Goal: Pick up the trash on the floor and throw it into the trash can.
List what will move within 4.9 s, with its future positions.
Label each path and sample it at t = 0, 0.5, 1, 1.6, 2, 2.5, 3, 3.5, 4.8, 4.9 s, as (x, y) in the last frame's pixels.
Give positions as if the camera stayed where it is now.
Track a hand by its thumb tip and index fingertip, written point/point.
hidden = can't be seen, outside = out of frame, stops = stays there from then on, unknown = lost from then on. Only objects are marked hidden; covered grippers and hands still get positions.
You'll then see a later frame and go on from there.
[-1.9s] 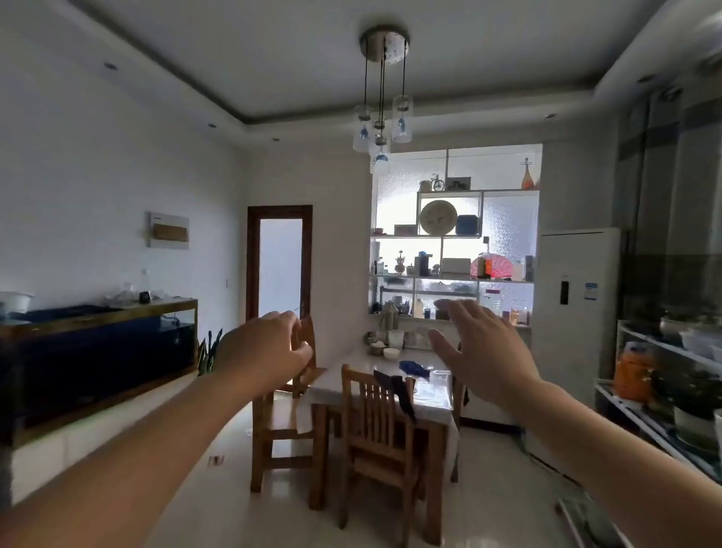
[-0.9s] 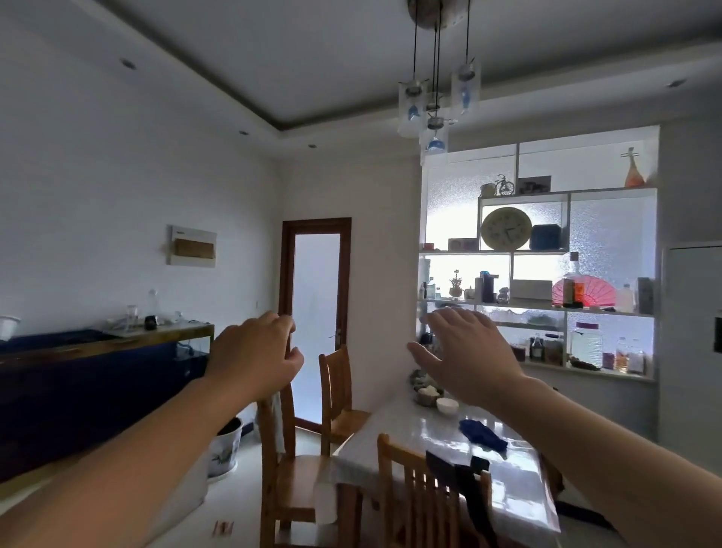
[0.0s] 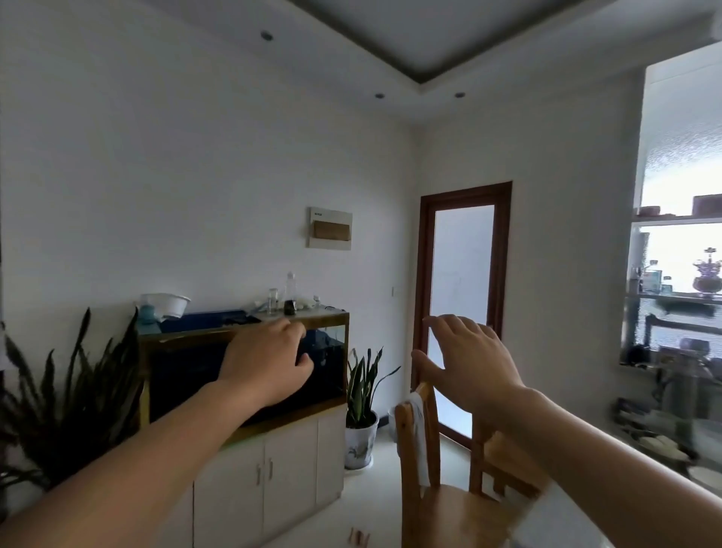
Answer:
orange and clear snack wrapper: (359, 538) (359, 538) (359, 538) (359, 538) (359, 538) (359, 538) (359, 538) (359, 538) (374, 502) (378, 493)
left hand: (314, 344)/(309, 326) (311, 325)/(309, 314) (330, 298)/(329, 292) (331, 304)/(332, 300) (346, 326)/(346, 324) (366, 353)/(366, 353) (373, 394)/(373, 395) (371, 468)/(372, 468) (371, 497)/(372, 495) (374, 489)/(375, 488)
right hand: (410, 348)/(421, 315) (369, 328)/(379, 313) (370, 303)/(378, 294) (358, 310)/(367, 304) (362, 336)/(372, 334) (385, 360)/(393, 359) (392, 404)/(400, 406) (397, 465)/(405, 466) (406, 502)/(413, 499) (406, 500)/(414, 499)

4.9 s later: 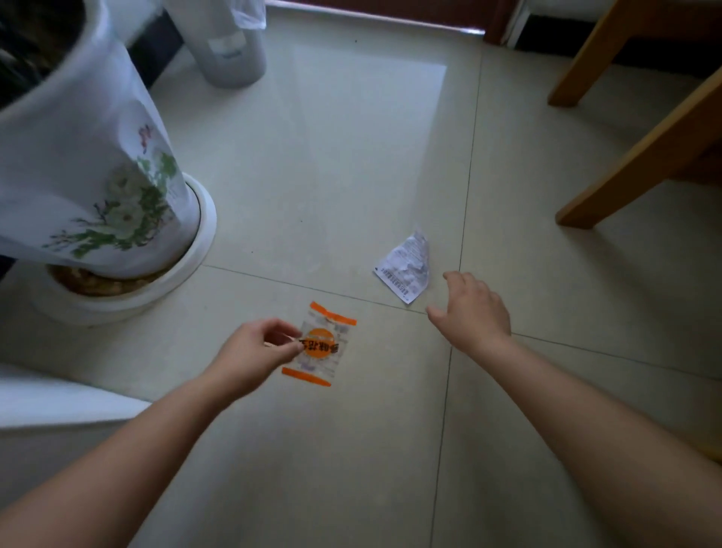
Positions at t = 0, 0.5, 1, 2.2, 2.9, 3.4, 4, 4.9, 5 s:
orange and clear snack wrapper: (320, 343) (316, 288) (300, 174) hidden hidden hidden outside outside outside
white printed paper packet: (405, 268) (404, 267) (455, 161) hidden hidden hidden outside outside outside
left hand: (300, 347)/(301, 341) (299, 295)/(299, 290) (277, 193)/(276, 187) unknown
right hand: (433, 303)/(448, 276) (420, 264)/(433, 259) (492, 144)/(485, 156) unknown

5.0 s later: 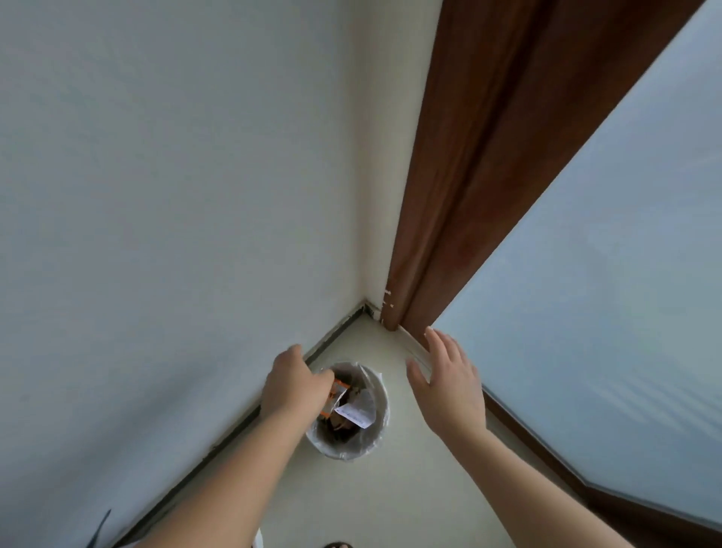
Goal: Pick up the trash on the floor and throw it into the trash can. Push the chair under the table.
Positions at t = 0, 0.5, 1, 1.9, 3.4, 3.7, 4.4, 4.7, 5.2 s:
left hand: (323, 367)/(298, 344) (600, 182)/(465, 6) unknown

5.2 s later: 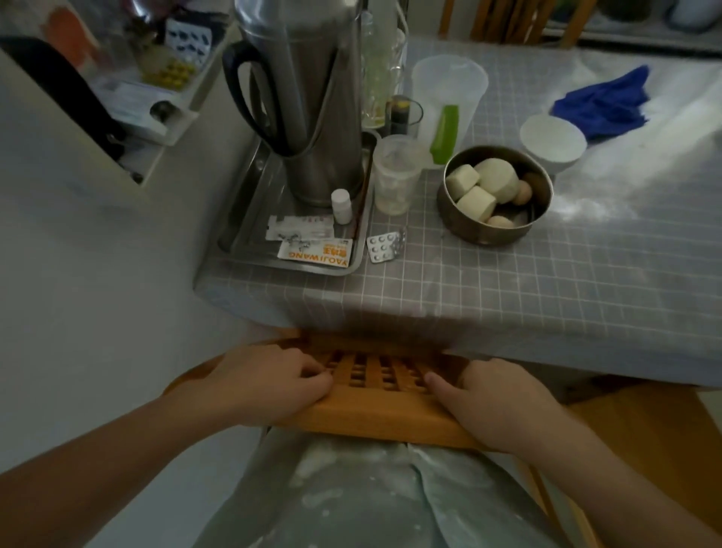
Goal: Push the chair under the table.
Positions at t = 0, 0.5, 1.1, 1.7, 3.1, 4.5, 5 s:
wooden slat-back chair: (372, 384) (373, 345) (389, 347) stops
wooden chair with pale towel: (654, 441) (654, 441) (654, 441) (654, 441) (654, 441) outside outside
left hand: (337, 372)/(339, 372) (347, 300)/(343, 309) (430, 226)/(409, 189) outside unknown
right hand: (433, 371)/(432, 355) (422, 300)/(441, 326) (485, 222)/(522, 170) outside unknown

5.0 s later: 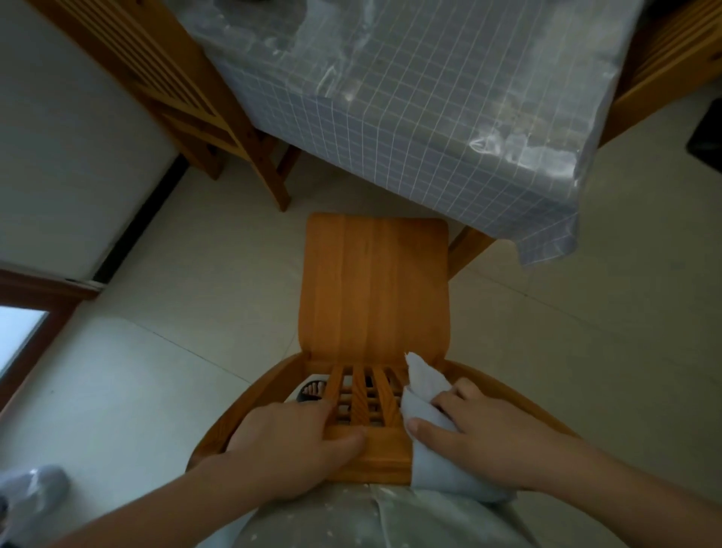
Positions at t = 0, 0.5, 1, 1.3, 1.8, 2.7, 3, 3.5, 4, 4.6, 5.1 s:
wooden chair with pale towel: (370, 345) (375, 318) (352, 265) (323, 227) (300, 196) (277, 176) (275, 189) (271, 191) (278, 182) (280, 178) (280, 193)
left hand: (372, 425)/(351, 405) (367, 372)/(342, 390) (335, 261)/(320, 278) (274, 133)/(261, 168) (244, 34)/(254, 67) outside/(236, 36) (217, 12)/(243, 39) (223, 20)/(246, 47) (244, 6)/(256, 41) (245, 0)/(253, 42) (237, 40)/(248, 72)
right hand: (407, 419)/(423, 407) (412, 361)/(454, 394) (385, 238)/(399, 243) (311, 119)/(353, 161) (292, 22)/(303, 58) outside/(270, 54) outside/(275, 72) outside/(284, 90) outside/(291, 68) outside/(300, 51) (274, 40)/(290, 89)

